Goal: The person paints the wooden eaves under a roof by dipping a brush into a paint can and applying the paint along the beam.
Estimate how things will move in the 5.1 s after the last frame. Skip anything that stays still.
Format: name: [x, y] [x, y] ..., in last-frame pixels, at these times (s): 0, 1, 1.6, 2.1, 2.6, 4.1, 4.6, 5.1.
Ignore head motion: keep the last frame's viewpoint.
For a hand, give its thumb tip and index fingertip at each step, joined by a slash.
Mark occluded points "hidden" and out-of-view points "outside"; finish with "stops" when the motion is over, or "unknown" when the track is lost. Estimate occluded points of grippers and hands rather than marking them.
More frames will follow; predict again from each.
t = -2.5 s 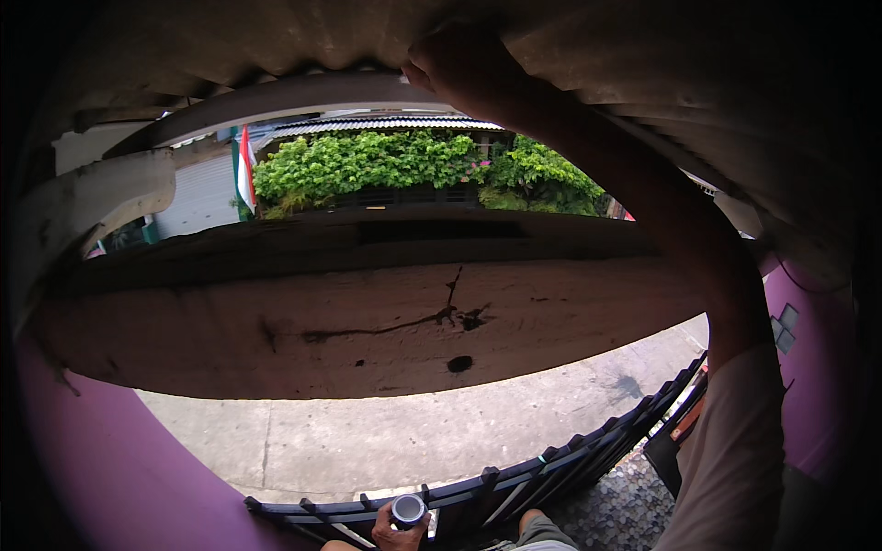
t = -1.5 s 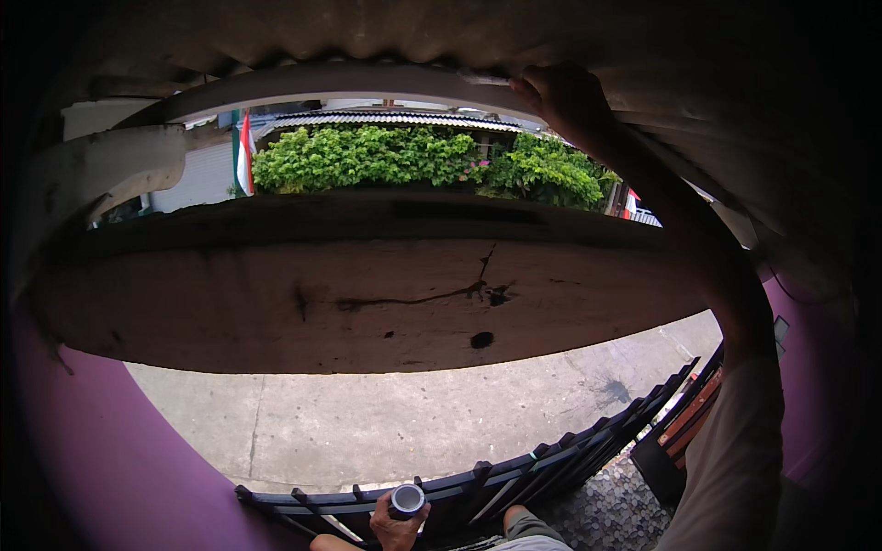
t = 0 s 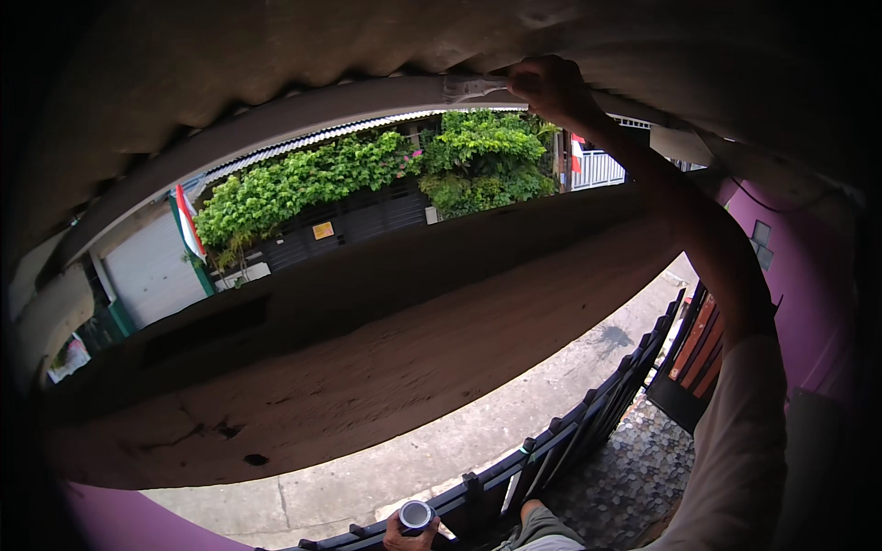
small open paint can: [415, 517] [425, 512] [432, 508] [434, 512] [439, 526] [435, 550] outside [452, 546]
paint brush: [491, 87] [601, 92] [579, 94] [506, 95] [725, 268] [484, 508] [507, 506] [512, 510]
left hand: [435, 519]/[409, 514] [450, 513]/[424, 509] [453, 509]/[426, 507] [454, 513]/[425, 508] [456, 529]/[425, 519] outside/[422, 542] outside/[437, 543] [475, 547]/[446, 538]
right hand: [513, 83]/[517, 83] [602, 90]/[606, 90] [592, 95]/[595, 93] [530, 91]/[532, 87] [717, 324]/[718, 301] [504, 507]/[504, 497] [526, 510]/[527, 502] [528, 512]/[528, 507]

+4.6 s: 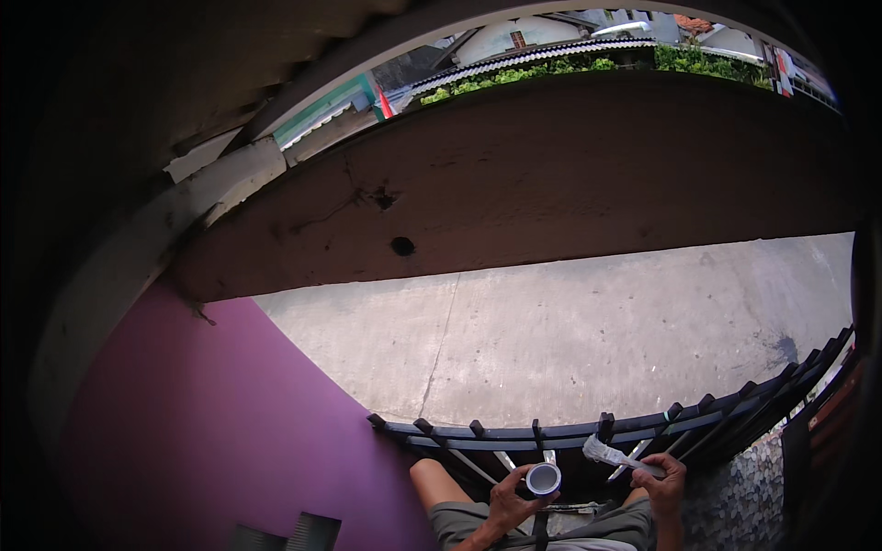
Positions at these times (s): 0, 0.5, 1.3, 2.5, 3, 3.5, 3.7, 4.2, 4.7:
small open paint can: [542, 481] [550, 477] [560, 469] [578, 461] [572, 459] [568, 444] [566, 441] [565, 432] [568, 414]
paint brush: [623, 460] [624, 468] [622, 465] [605, 454] [597, 445] [606, 433] [608, 427] [604, 421] [599, 412]
left hand: [556, 492]/[539, 467] [569, 488]/[551, 465] [573, 484]/[563, 459] [584, 476]/[575, 445] [581, 472]/[569, 445] [582, 458]/[564, 434] [580, 456]/[561, 431] [579, 443]/[561, 419] [582, 429]/[564, 403]
right hand: [636, 473]/[642, 466] [636, 478]/[639, 472] [634, 478]/[635, 471] [621, 456]/[622, 450] [612, 447]/[613, 441] [628, 435]/[628, 425] [630, 431]/[628, 418] [625, 425]/[626, 412] [623, 410]/[623, 416]

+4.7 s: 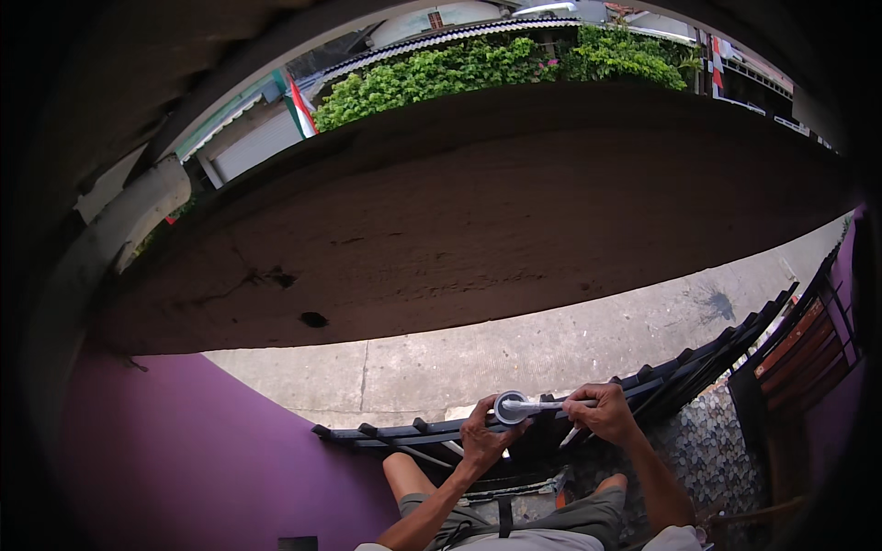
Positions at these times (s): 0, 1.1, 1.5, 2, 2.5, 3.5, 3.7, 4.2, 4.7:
small open paint can: [511, 409] [373, 406] [302, 413] [266, 436] [269, 476] [290, 478] [291, 477] [292, 490] [288, 491]
paint brush: [543, 406] [401, 401] [238, 414] [115, 371] [105, 357] [105, 357] [122, 388] [133, 406] [111, 355]
left hand: [528, 422]/[506, 398] [392, 424]/[365, 394] [326, 430]/[298, 398] [282, 449]/[259, 432] [283, 483]/[262, 472] [305, 483]/[284, 471] [305, 485]/[284, 474] [305, 495]/[284, 485] [302, 495]/[281, 485]
right hand: [567, 403]/[568, 407] [440, 420]/[442, 402] [280, 435]/[258, 423] [139, 382]/[125, 381] [116, 358]/[111, 354] [119, 369]/[107, 359] [135, 396]/[133, 388] [140, 400]/[149, 402] [119, 356]/[112, 349]

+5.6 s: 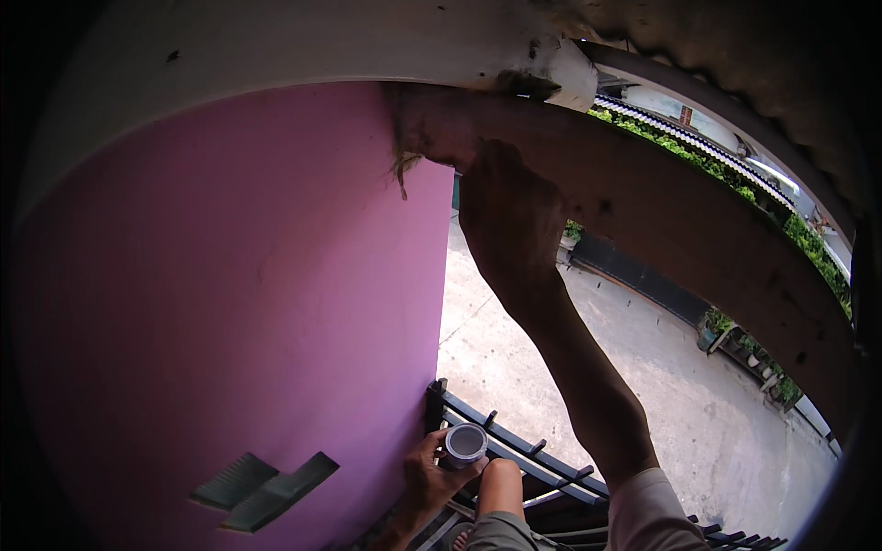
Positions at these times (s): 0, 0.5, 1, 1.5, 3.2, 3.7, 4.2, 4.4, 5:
small open paint can: [464, 445] [475, 448] [482, 449] [475, 450] [490, 455] [494, 459] [497, 461] [498, 459] [505, 457]
paint brush: [459, 152] [510, 153] [541, 152] [445, 137] [517, 140] [543, 180] [581, 210] [490, 161] [550, 156]
left hand: [478, 458]/[459, 435] [492, 464]/[467, 437] [497, 465]/[474, 438] [495, 465]/[470, 437] [506, 470]/[481, 446] [507, 474]/[486, 448] [513, 475]/[489, 449] [517, 476]/[493, 449] [522, 476]/[501, 447]
right hand: [481, 164]/[483, 159] [532, 166]/[535, 172] [563, 187]/[567, 177] [459, 166]/[465, 171] [527, 188]/[528, 168] [579, 250]/[579, 225] [605, 262]/[607, 257] [526, 206]/[523, 197] [579, 232]/[578, 213]

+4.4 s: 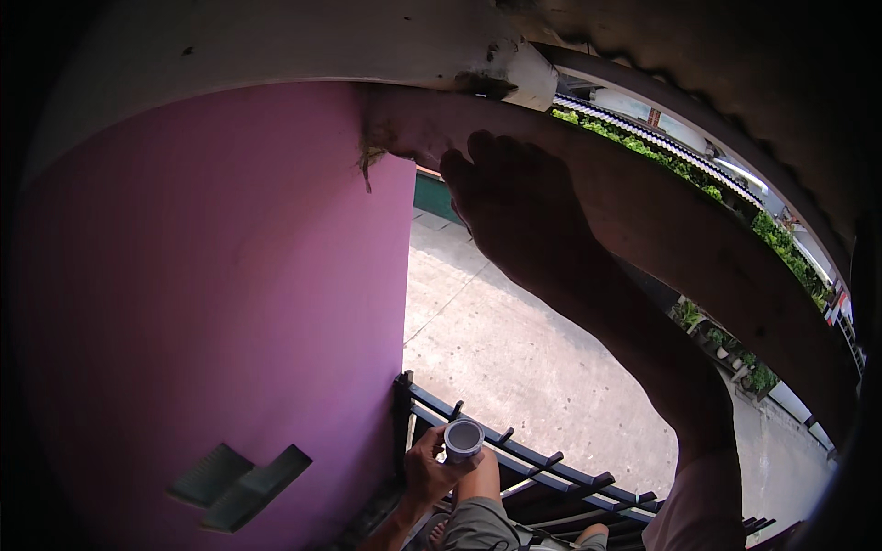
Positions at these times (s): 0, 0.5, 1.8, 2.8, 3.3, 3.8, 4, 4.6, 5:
small open paint can: [463, 441] [470, 439] [469, 443] [474, 439] [486, 440] [476, 444] [475, 445] stops
paint brush: [444, 152] [497, 146] [487, 189] [516, 175] [563, 145] [541, 281] [483, 222] [398, 127] [530, 156]
left hand: [483, 457]/[458, 432] [488, 457]/[466, 430] [490, 457]/[465, 430] [496, 455]/[474, 429] [505, 455]/[481, 431] [494, 458]/[470, 436] stops
right hand: [476, 191]/[474, 183] [524, 212]/[522, 195] [509, 240]/[515, 238] [528, 235]/[532, 216] [577, 211]/[587, 202] [581, 340]/[581, 319] [506, 241]/[495, 231] [402, 144]/[407, 140] [533, 175]/[528, 172]

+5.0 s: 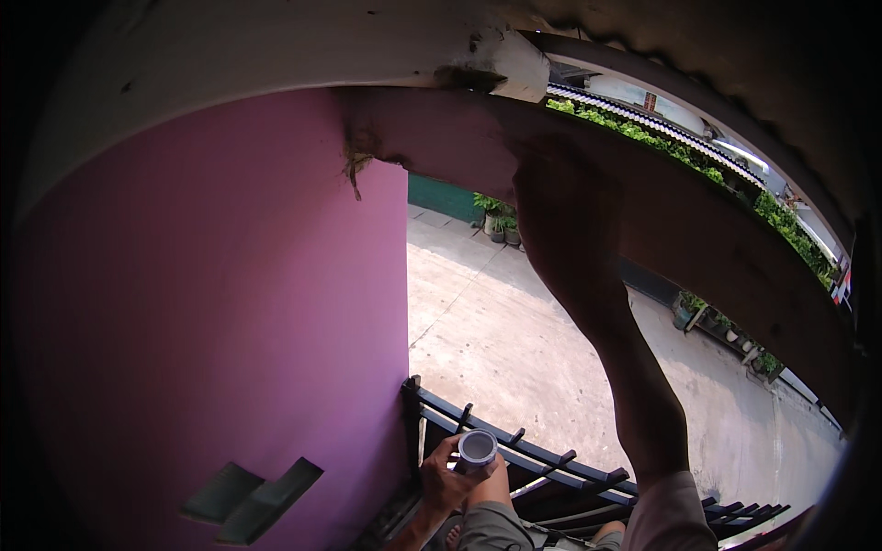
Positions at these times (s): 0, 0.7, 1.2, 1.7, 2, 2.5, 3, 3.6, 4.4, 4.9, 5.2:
small open paint can: [477, 450] [491, 456] [514, 466] [505, 479] [502, 484] [502, 490] [527, 496] [515, 462] [518, 437] [504, 454] [506, 452]
paint brush: [520, 153] [599, 186] [760, 334] [603, 402] [596, 454] [623, 461] [633, 478] [638, 446] [750, 363] [800, 330] [720, 274]
left hand: [497, 464]/[472, 441] [510, 471]/[490, 447] [531, 479]/[506, 456] [526, 490]/[498, 469] [522, 495]/[493, 472] [522, 501]/[500, 480] [545, 505]/[523, 484] [534, 472]/[514, 449] [536, 452]/[519, 427] [525, 468]/[507, 443] [525, 469]/[507, 443]
right hand: [524, 174]/[518, 171] [600, 227]/[609, 209] [764, 386]/[766, 367] [637, 418]/[628, 411] [624, 451]/[614, 448] [641, 463]/[633, 459] [650, 487]/[644, 479] [661, 467]/[658, 452] [738, 424]/[759, 408] [789, 370]/[807, 351] [672, 340]/[697, 316]

